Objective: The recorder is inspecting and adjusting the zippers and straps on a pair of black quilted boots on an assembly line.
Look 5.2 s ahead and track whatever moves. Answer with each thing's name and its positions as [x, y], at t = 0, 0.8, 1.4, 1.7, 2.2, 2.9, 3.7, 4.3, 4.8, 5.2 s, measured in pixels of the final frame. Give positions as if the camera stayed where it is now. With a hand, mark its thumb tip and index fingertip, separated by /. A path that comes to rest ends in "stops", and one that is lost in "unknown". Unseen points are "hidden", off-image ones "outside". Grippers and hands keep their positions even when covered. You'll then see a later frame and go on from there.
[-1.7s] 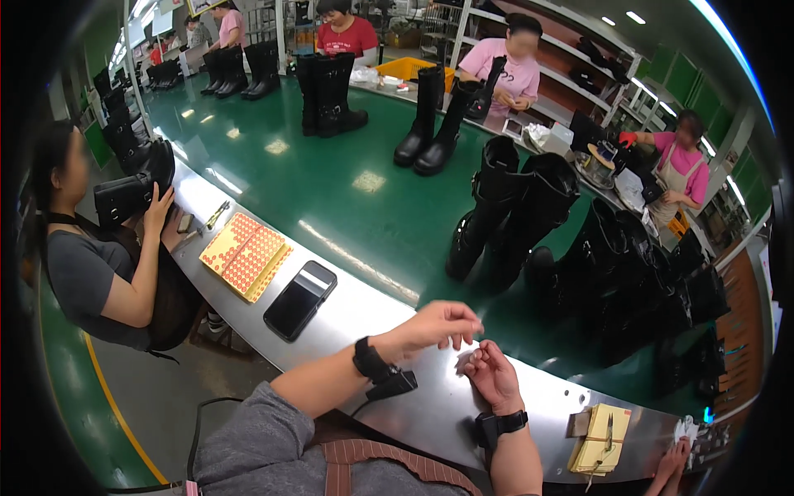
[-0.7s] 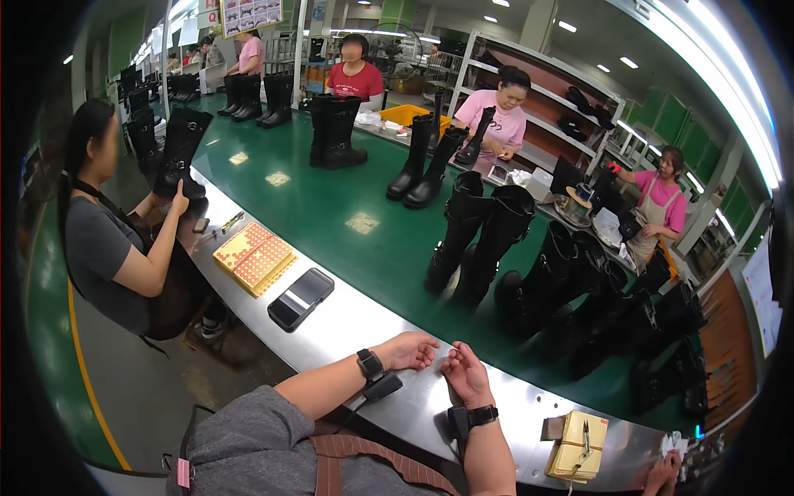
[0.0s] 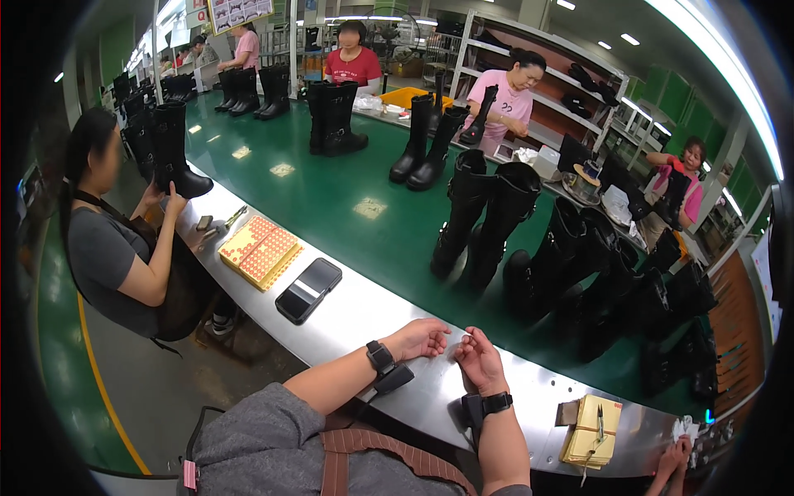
black quilted boot: [459, 213] [459, 213] [459, 213] [459, 213] [459, 213] [459, 213] [459, 213] [430, 180] [467, 283] [463, 351]
black quilted boot: [500, 226] [500, 226] [500, 226] [500, 226] [500, 226] [500, 226] [500, 226] [456, 205] [501, 318] [552, 377]
left hand: [446, 327]/[450, 332] [516, 382]/[555, 362] [435, 347]/[416, 359] [449, 358]/[437, 356] [440, 359]/[447, 319] [426, 399]/[433, 362] [490, 241]/[459, 206] [444, 219]/[435, 214] [471, 363]/[470, 317] [412, 349]/[412, 333]
right hand: [477, 330]/[469, 329] [478, 331]/[468, 332] [479, 334]/[471, 334] [479, 330]/[470, 329] [477, 328]/[468, 328] [478, 323]/[470, 323] [474, 329]/[466, 329] [476, 331]/[469, 331] [426, 388]/[478, 339] [510, 388]/[515, 384]

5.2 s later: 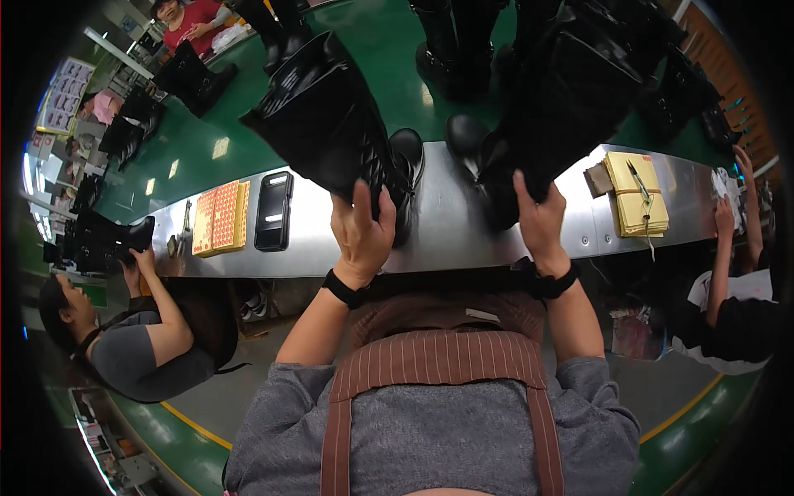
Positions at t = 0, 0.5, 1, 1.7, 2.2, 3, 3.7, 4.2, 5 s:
black quilted boot: [341, 136] [344, 145] [346, 131] [355, 133] [344, 143] [345, 101] [348, 89] [361, 97] [339, 115]
black quilted boot: [546, 130] [587, 133] stops
left hand: [384, 191]/[357, 173] [409, 225]/[386, 198] [406, 196]/[368, 170] [366, 179]/[364, 173] [404, 219]/[389, 197] [373, 167]/[292, 127] [335, 135]/[302, 116] [324, 133]/[301, 113] [351, 112]/[293, 103]
right hand: [516, 175]/[520, 168] [548, 207]/[594, 185] [415, 191]/[413, 151] [433, 171]/[431, 168] [411, 208]/[424, 220] [393, 148]/[391, 176] [376, 103]/[375, 67] [395, 94]/[378, 70] [415, 161]/[425, 155]

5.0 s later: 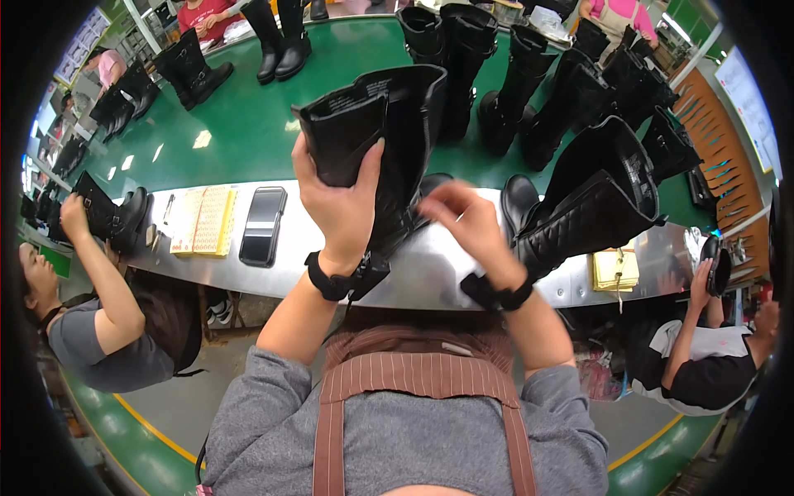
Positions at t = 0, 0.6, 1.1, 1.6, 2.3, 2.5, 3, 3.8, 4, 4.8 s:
black quilted boot: [378, 155] [374, 162] [382, 147] [416, 146] [426, 157] [425, 166] [428, 190] [383, 177] stops
left hand: [378, 147]/[320, 124] [388, 230]/[379, 203] [406, 228]/[396, 196] [398, 143]/[385, 145] [415, 155]/[418, 106] [418, 160]/[435, 116] [433, 263]/[408, 209] [437, 281]/[419, 265] [498, 262]/[489, 252] [511, 254]/[504, 269]
right hand: [423, 204]/[432, 198] [399, 218]/[399, 233] [422, 158]/[411, 182] [431, 177]/[421, 197] [433, 181]/[419, 198] [433, 187]/[419, 204] [467, 207]/[450, 229] [520, 257]/[542, 235] [517, 271]/[523, 254] [518, 275]/[524, 250]

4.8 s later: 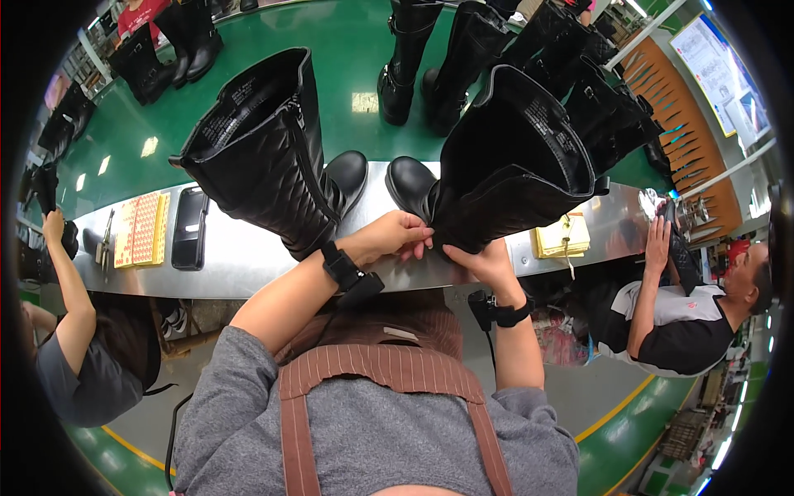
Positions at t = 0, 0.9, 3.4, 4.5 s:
black quilted boot: [275, 161] [282, 158] [390, 128] [303, 159]
black quilted boot: [502, 171] [455, 169] [324, 159] [232, 142]
left hand: [438, 228]/[431, 244] [335, 236]/[324, 207] [302, 120]/[322, 114] [325, 233]/[297, 194]
right hand: [449, 250]/[454, 223] [408, 242]/[418, 217] [665, 418]/[669, 442] [345, 302]/[335, 248]

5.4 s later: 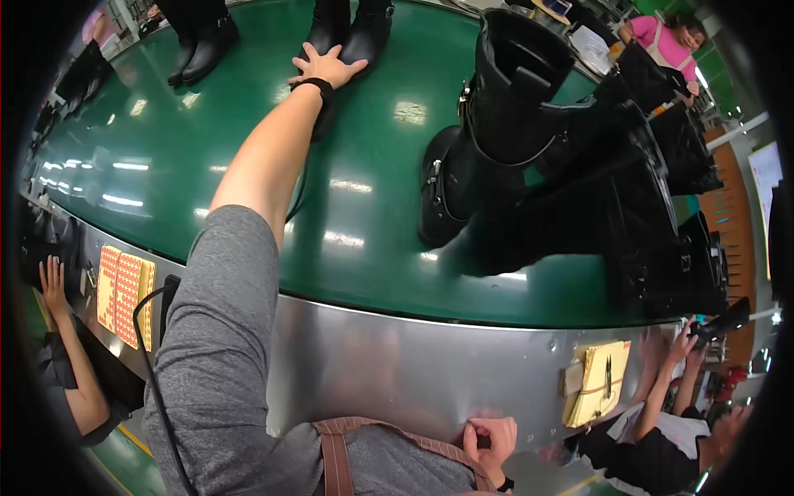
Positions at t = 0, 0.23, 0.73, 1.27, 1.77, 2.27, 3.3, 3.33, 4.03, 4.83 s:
black quilted boot: [370, 27] [377, 6] outside stops
black quilted boot: [328, 22] [325, 4] outside stops
left hand: [365, 66]/[336, 46] [359, 77]/[341, 62] [377, 129]/[365, 124] [399, 288]/[420, 297] [402, 294]/[444, 312] [406, 295]/[442, 313] [410, 291]/[444, 307] [410, 290]/[444, 306] [395, 289]/[430, 307] [406, 288]/[441, 303]
right hand: [470, 427]/[473, 424] [468, 423]/[473, 422] [468, 411]/[474, 407] [466, 364]/[437, 369] [415, 305]/[397, 326] [416, 311]/[394, 327] [419, 305]/[399, 321] [420, 304]/[400, 321] [401, 305]/[380, 322] [416, 304]/[395, 319]

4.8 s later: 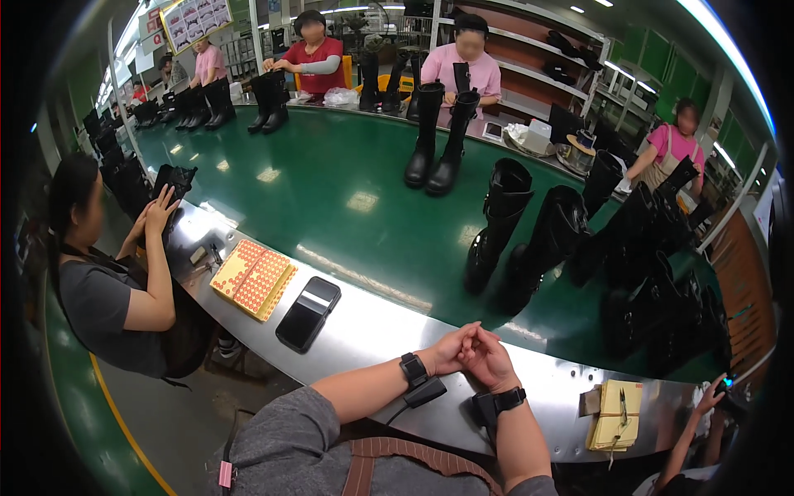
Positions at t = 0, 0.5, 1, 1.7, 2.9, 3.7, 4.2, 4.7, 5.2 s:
pair of black buckled boots: [521, 238] [521, 238] [521, 238] [522, 225] [342, 188] [346, 195] stops
left hand: [476, 322]/[496, 337] [475, 317]/[483, 334] [476, 324]/[489, 334] [522, 255]/[500, 231] [354, 236]/[333, 232] [491, 361]/[482, 364] [485, 340]/[478, 331] [514, 308]/[513, 286] [627, 212]/[633, 154]
right hand: [483, 328]/[469, 334] [484, 323]/[470, 329] [537, 326]/[525, 330] [530, 329]/[522, 334] [526, 329]/[518, 333] [519, 330]/[512, 334] stops

